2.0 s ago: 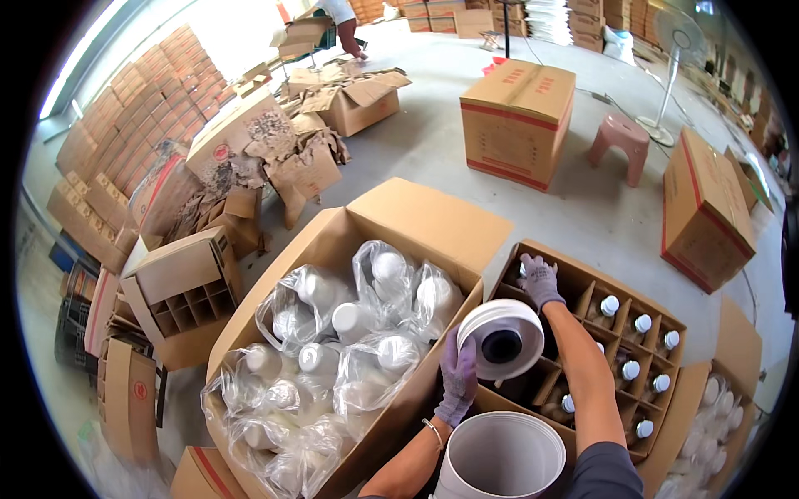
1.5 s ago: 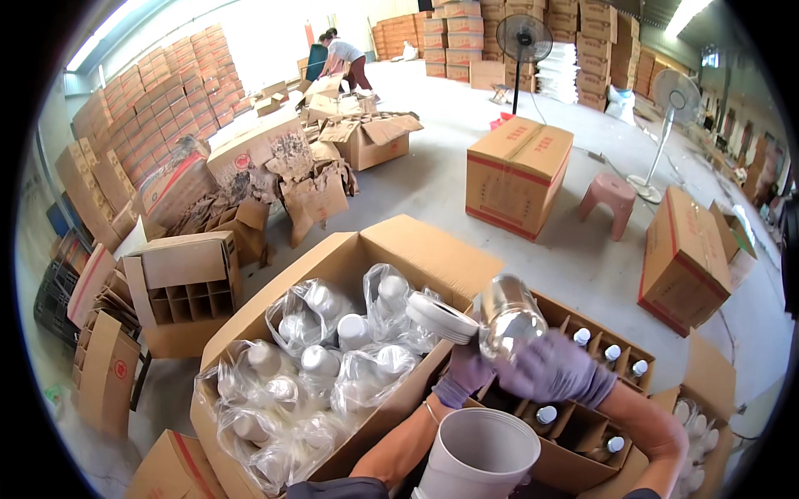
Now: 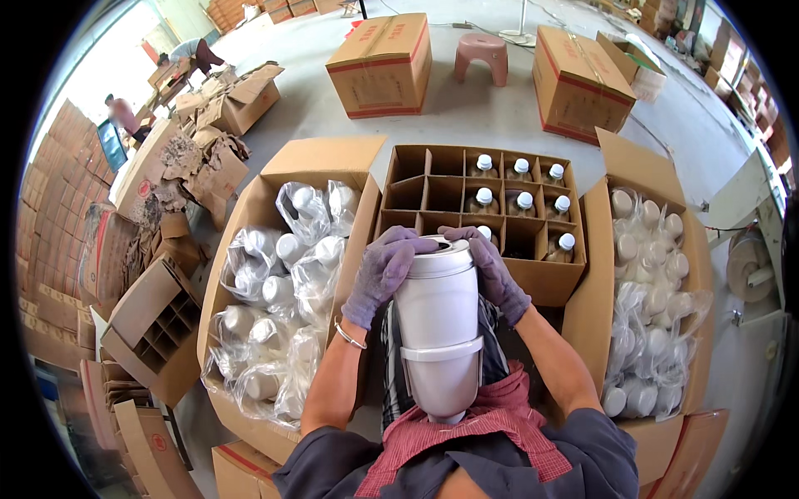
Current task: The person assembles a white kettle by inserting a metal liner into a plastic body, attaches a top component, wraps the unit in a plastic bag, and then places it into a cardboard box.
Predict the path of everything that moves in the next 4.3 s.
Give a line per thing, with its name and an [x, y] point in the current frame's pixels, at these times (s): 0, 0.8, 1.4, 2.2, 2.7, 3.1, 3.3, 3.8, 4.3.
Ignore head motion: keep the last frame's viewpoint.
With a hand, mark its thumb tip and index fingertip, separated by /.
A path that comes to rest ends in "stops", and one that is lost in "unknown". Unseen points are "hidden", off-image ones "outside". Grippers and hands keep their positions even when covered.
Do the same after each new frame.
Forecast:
grey-white round kettle cap: [434, 253] [443, 266] [437, 298] [437, 255] [444, 254] [442, 253] [429, 256] [431, 267] [415, 278]
left hand: [417, 255]/[430, 243] [418, 241]/[434, 243] [438, 290]/[454, 281] [456, 360]/[471, 342] [459, 354]/[473, 340] [443, 355]/[459, 341] [490, 359]/[497, 338] [472, 364]/[480, 336] [435, 376]/[447, 358]
right hand: [478, 241]/[448, 234] [461, 251]/[451, 254] [473, 332]/[464, 289] [452, 260]/[454, 239] [442, 269]/[430, 244] [434, 256]/[425, 240] [424, 260]/[427, 235] [433, 278]/[423, 251] [428, 298]/[419, 264]

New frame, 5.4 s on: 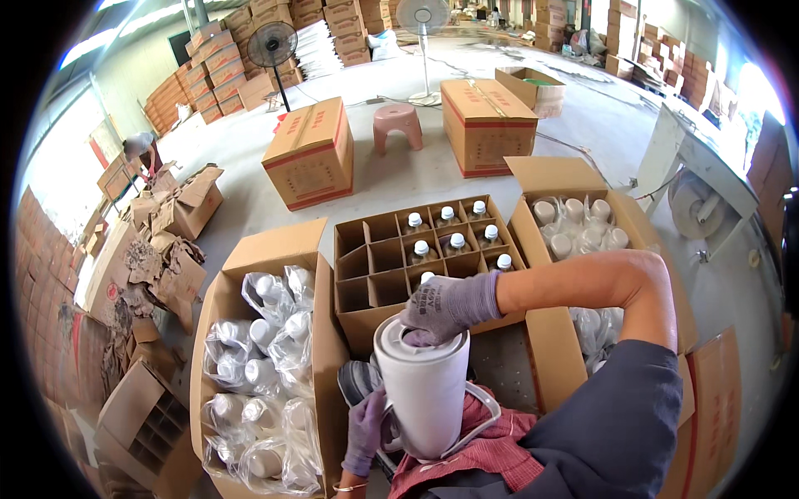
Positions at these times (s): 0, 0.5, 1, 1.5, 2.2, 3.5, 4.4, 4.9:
grey-white plastic kettle body: [424, 393] [440, 384] [386, 383] [368, 387] [368, 387] [368, 387] [292, 340] [231, 301]
grey-white round kettle cap: [421, 337] [441, 327] [351, 320] [341, 318] [341, 318] [341, 318] hidden hidden
clear plastic bag: hidden hidden hidden hidden [395, 255] [422, 313] [271, 330] [224, 296]
left hand: [377, 393]/[388, 387] [409, 405]/[400, 389] [338, 388]/[357, 391] [353, 316]/[361, 318] [361, 302]/[367, 301] [371, 386]/[381, 384] [301, 352]/[310, 339] [259, 315]/[264, 318]
right hand: [410, 342]/[424, 325] [431, 332]/[455, 321] [389, 271]/[405, 274] [447, 355]/[450, 354] [411, 199]/[405, 202] [478, 370]/[472, 368] [363, 359]/[335, 344] [319, 241]/[328, 231]

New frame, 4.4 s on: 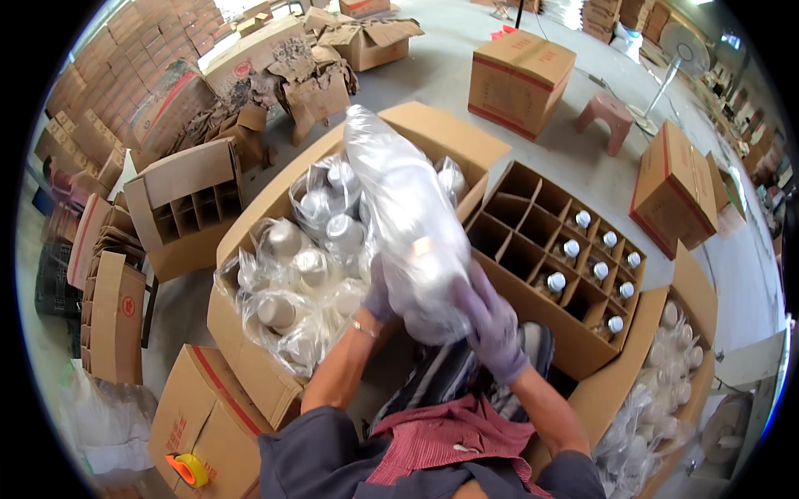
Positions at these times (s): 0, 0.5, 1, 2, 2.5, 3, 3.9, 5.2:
grey-white plastic kettle body: [418, 243] [367, 149] [379, 236] [379, 236] [379, 236] [379, 236] hidden hidden
clear plastic bag: [406, 218] [364, 139] [379, 237] [379, 237] [379, 237] [379, 237] hidden hidden
cardboard box of bagged kettles: [337, 262] [337, 262] [318, 267] [348, 249] [352, 241] [338, 208] stops
cream plastic kettle body: hidden hidden hidden hidden hidden hidden [667, 414] [585, 379]
clear plastic bag: hidden hidden hidden hidden hidden hidden [662, 413] [601, 381]
left hand: [403, 248]/[420, 243] [383, 179]/[385, 185] [315, 420]/[309, 419] [213, 274]/[223, 274] [264, 297]/[250, 282] [372, 332]/[366, 318] [306, 264]/[291, 239] [575, 353]/[583, 368]
right hand: [466, 315]/[460, 284] [491, 161]/[502, 158] [448, 215]/[459, 195] [433, 223]/[449, 196] [428, 238]/[444, 214] [474, 360]/[475, 355] [611, 385]/[624, 377] [556, 470]/[541, 451]

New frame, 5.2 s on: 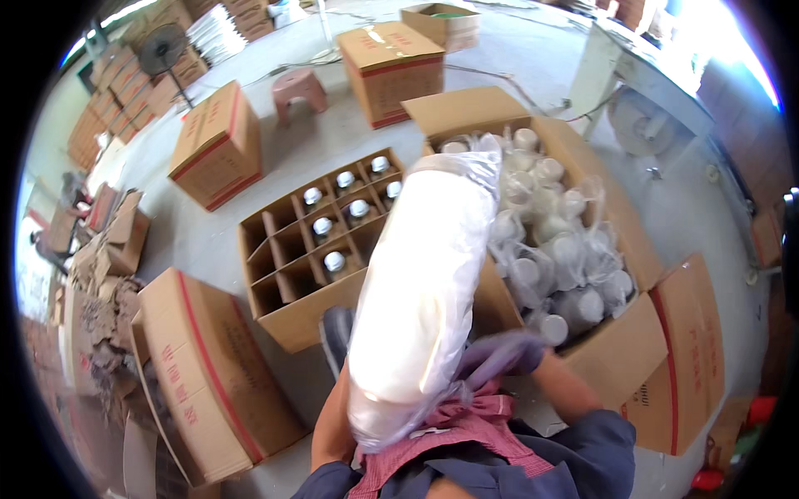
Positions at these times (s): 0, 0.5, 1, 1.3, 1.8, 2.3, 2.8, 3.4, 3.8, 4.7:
cream plastic kettle body: [412, 299] [357, 333] [355, 355] [368, 348] [378, 335] [377, 345] stops
beige round kettle cap: [447, 168] [325, 277] [308, 280] [319, 279] [339, 272] [326, 279] [271, 257] [287, 269] [247, 270] [267, 297]
shiny silver liner: [336, 266] [336, 266] [336, 266] [336, 266] [336, 266] [336, 266] [336, 266] [340, 271] [270, 242] [319, 292]
clear plastic bag: [422, 287] [314, 278] [411, 294] [422, 292] [442, 287] stops
left hand: [374, 300]/[407, 292] [280, 294]/[284, 269] [251, 289]/[272, 272] [287, 261]/[321, 254] [259, 314]/[255, 273] [324, 297]/[303, 246] [266, 255]/[267, 260] [268, 284]/[271, 277] [277, 266]/[295, 243] [288, 308]/[304, 285]
right hand: [470, 385]/[446, 384] [364, 248]/[354, 239] [422, 293]/[424, 286] [324, 277]/[320, 278] [357, 240]/[349, 224] [355, 217]/[352, 259] [316, 267]/[312, 235] [345, 280]/[338, 261] [292, 252]/[277, 224] [321, 290]/[316, 277]

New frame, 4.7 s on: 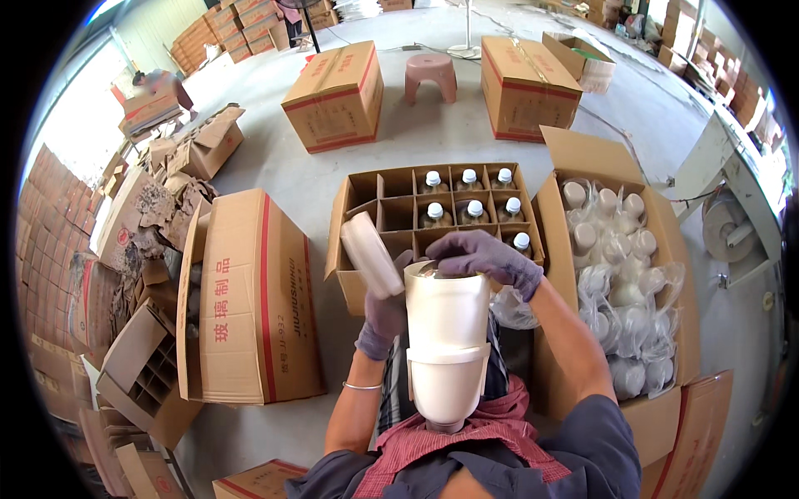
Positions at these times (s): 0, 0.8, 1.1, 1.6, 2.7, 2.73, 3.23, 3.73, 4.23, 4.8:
beige round kettle cap: [371, 254] [423, 226] [448, 258] [443, 264] [459, 267] [455, 267] [468, 263] [460, 268] stops
left hand: [390, 273]/[410, 258] [407, 238]/[407, 218] [425, 254]/[441, 248] [416, 268]/[429, 258] [441, 369]/[454, 342] [447, 372]/[460, 345] [469, 376]/[484, 349] [465, 375]/[477, 349] [478, 386]/[493, 361] [474, 369]/[488, 355]
right hand: [441, 270]/[433, 256] [483, 217]/[468, 210] [489, 251]/[464, 242] [472, 296]/[464, 267] [474, 281]/[471, 258] [470, 284]/[467, 259] [468, 281]/[465, 260] [458, 273]/[465, 268] [451, 290]/[457, 263] [459, 282]/[457, 262]

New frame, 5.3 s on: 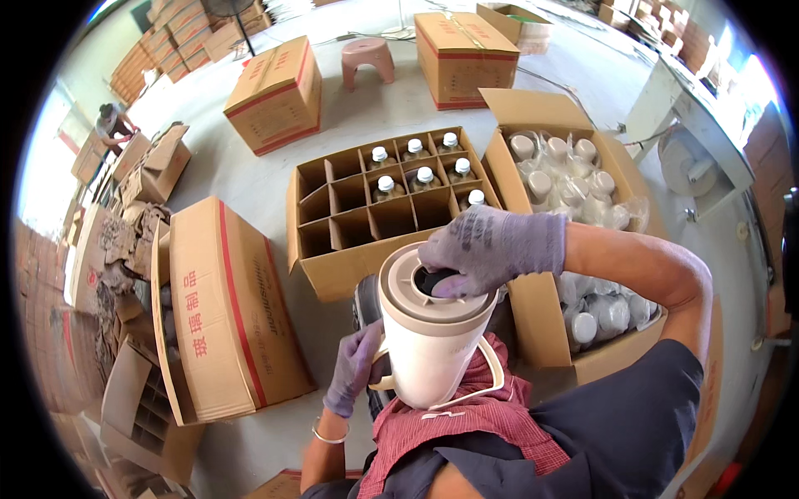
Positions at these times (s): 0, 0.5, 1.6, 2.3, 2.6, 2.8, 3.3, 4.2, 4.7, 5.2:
cream plastic kettle body: [434, 343] [395, 315] [412, 298] [412, 297] [427, 278] [500, 248] [577, 226] [592, 227] stops
beige round kettle cap: [437, 284] [375, 241] [393, 235] [391, 212] hidden hidden hidden hidden hidden hidden
clear plastic bag: [486, 280] [486, 280] [439, 215] [413, 280] [433, 265] [514, 242] [571, 232] [592, 231] stops
cream kettle in plastic bag: [621, 215] [621, 215] [621, 215] [621, 215] [621, 215] [621, 215] [621, 215] [621, 215] [618, 229] [542, 216]
left hand: [377, 329]/[394, 325] [351, 317]/[365, 311] [376, 222]/[372, 206] [352, 323]/[357, 304] [392, 302]/[394, 281] [457, 271]/[464, 260] [562, 271]/[567, 257] [450, 272]/[461, 260] [452, 272]/[459, 260] [515, 249]/[522, 240]
right hand: [439, 289]/[445, 263] [422, 194]/[424, 199] [478, 227]/[487, 190] [471, 389]/[464, 379] [468, 390]/[459, 381] [466, 362]/[479, 331] [607, 197]/[608, 190] [582, 252]/[587, 240] [627, 210]/[630, 209] [467, 315]/[455, 297]

